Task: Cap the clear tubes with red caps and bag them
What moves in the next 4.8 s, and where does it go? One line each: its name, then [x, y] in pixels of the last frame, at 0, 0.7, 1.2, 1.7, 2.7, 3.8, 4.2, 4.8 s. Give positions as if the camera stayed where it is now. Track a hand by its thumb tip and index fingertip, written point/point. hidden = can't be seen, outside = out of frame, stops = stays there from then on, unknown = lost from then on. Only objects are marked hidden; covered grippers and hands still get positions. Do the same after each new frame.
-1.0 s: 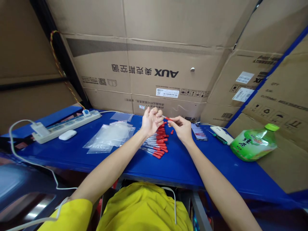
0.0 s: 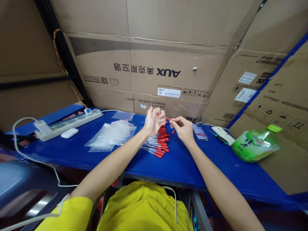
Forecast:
left hand: [154, 106]/[156, 115] [155, 106]/[157, 116] [153, 107]/[156, 115] [152, 107]/[156, 114] [163, 128]/[163, 123] [159, 132]/[162, 120] [157, 128]/[161, 121] [157, 132]/[162, 122]
right hand: [170, 121]/[171, 122] [169, 121]/[170, 122] [169, 121]/[170, 119] [169, 121]/[170, 118] [165, 126]/[164, 122] [168, 129]/[167, 128] [169, 128]/[168, 128] [167, 133]/[160, 135]

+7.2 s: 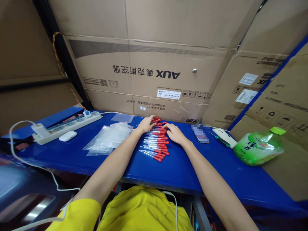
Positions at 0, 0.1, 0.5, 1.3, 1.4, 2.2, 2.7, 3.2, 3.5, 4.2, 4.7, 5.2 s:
left hand: [155, 124]/[157, 118] [154, 122]/[156, 116] [149, 119]/[151, 116] [149, 124]/[151, 119] [148, 122]/[150, 119] [149, 123]/[152, 117] [147, 118]/[150, 114] [160, 136]/[166, 127] [159, 128]/[161, 125] [157, 128]/[159, 124] [160, 132]/[162, 125] [159, 128]/[161, 123]
right hand: [168, 132]/[162, 129] [170, 131]/[164, 129] [169, 131]/[163, 127] [162, 126]/[159, 128] [165, 126]/[160, 125] [169, 126]/[166, 123] [160, 138]/[159, 137] [163, 135]/[165, 134] [163, 134]/[164, 133] [165, 135]/[164, 135] [171, 136]/[169, 136] [175, 131]/[174, 131]

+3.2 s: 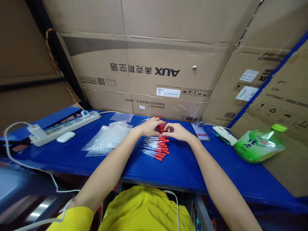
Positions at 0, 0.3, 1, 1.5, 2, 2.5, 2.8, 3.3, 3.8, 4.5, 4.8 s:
red cap: hidden hidden hidden hidden hidden hidden hidden hidden hidden [166, 133] [169, 125]
left hand: [160, 135]/[166, 126] [159, 127]/[161, 125] [157, 127]/[159, 124] [160, 131]/[162, 124] [159, 127]/[161, 122] [157, 133]/[158, 131] [159, 136]/[158, 132] [156, 135]/[156, 133] [157, 137]/[158, 136] [163, 134]/[162, 133] [167, 129]/[165, 132]
right hand: [163, 134]/[165, 133] [163, 133]/[164, 132] [165, 134]/[164, 134] [171, 135]/[169, 135] [175, 129]/[174, 129] [167, 132]/[169, 132] [164, 135]/[163, 136] [166, 138]/[166, 138] [166, 139]/[166, 139] [168, 136]/[168, 135] [168, 127]/[169, 125]

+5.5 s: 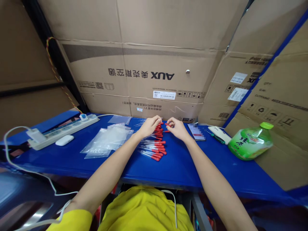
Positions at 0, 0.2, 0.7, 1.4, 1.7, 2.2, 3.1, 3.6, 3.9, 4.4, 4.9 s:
clear tube: [161, 123] [161, 119] [162, 119] [161, 120] [160, 121] [159, 120] [159, 121] [159, 122] [159, 121] [154, 129] hidden
red cap: [166, 124] [166, 118] [167, 118] [165, 120] [165, 121] [167, 119] [165, 121] [164, 121] [164, 121] [159, 130] hidden
left hand: [161, 119]/[161, 123] [162, 118]/[163, 123] [164, 118]/[164, 124] [164, 122]/[164, 125] [163, 122]/[164, 124] [159, 119]/[160, 122] [160, 119]/[160, 123] [161, 120]/[161, 124] [160, 120]/[161, 123] [157, 127]/[153, 130] [162, 123]/[165, 113]
right hand: [166, 128]/[166, 125] [164, 121]/[164, 120] [166, 119]/[165, 119] [164, 122]/[164, 121] [164, 123]/[163, 122] [166, 121]/[167, 120] [166, 122]/[167, 121] [165, 122]/[166, 122] [164, 123]/[165, 121] [158, 134]/[160, 133] [161, 124]/[157, 120]

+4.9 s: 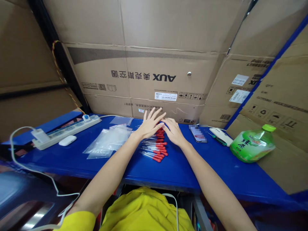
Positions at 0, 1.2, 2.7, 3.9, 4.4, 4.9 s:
clear plastic zip bag: [117, 135] [121, 133] [163, 118] [165, 123] stops
left hand: [164, 124]/[167, 114] [125, 125]/[121, 126] [162, 120]/[160, 125] [164, 123]/[161, 129] [159, 120]/[156, 125] [162, 120]/[157, 126]
right hand: [162, 125]/[159, 121] [162, 129]/[161, 125] [163, 124]/[162, 126] [163, 125]/[164, 132] [168, 122]/[169, 129] [168, 122]/[170, 123]

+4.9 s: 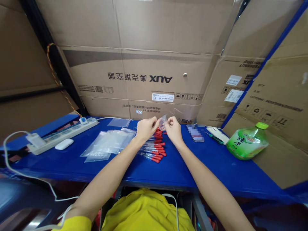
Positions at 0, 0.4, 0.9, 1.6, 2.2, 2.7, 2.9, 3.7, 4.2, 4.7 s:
clear plastic zip bag: [163, 122] [164, 116] [146, 118] [149, 121] [143, 120] [142, 120] [144, 121] [147, 120] [140, 118] [137, 118]
clear tube with red cap: [162, 133] [162, 133] hidden hidden [163, 132] [159, 123] [154, 124] [151, 123] [142, 119] [139, 118]
clear tube with red cap: hidden hidden hidden hidden hidden hidden hidden hidden [156, 143] [159, 121]
left hand: [160, 121]/[155, 127] [154, 115]/[162, 127] [146, 111]/[151, 109] [156, 117]/[156, 119] [141, 115]/[141, 115] [137, 114]/[140, 114] [143, 116]/[144, 115] [153, 122]/[153, 114] [144, 117]/[143, 113] [138, 115]/[139, 113]
right hand: [165, 123]/[168, 123] [170, 118]/[170, 116] [155, 127]/[158, 126] [162, 127]/[161, 126] [170, 132]/[168, 131] [164, 126]/[165, 125] [159, 127]/[158, 126] [157, 127]/[155, 127] [160, 146]/[163, 144] [165, 122]/[166, 122]

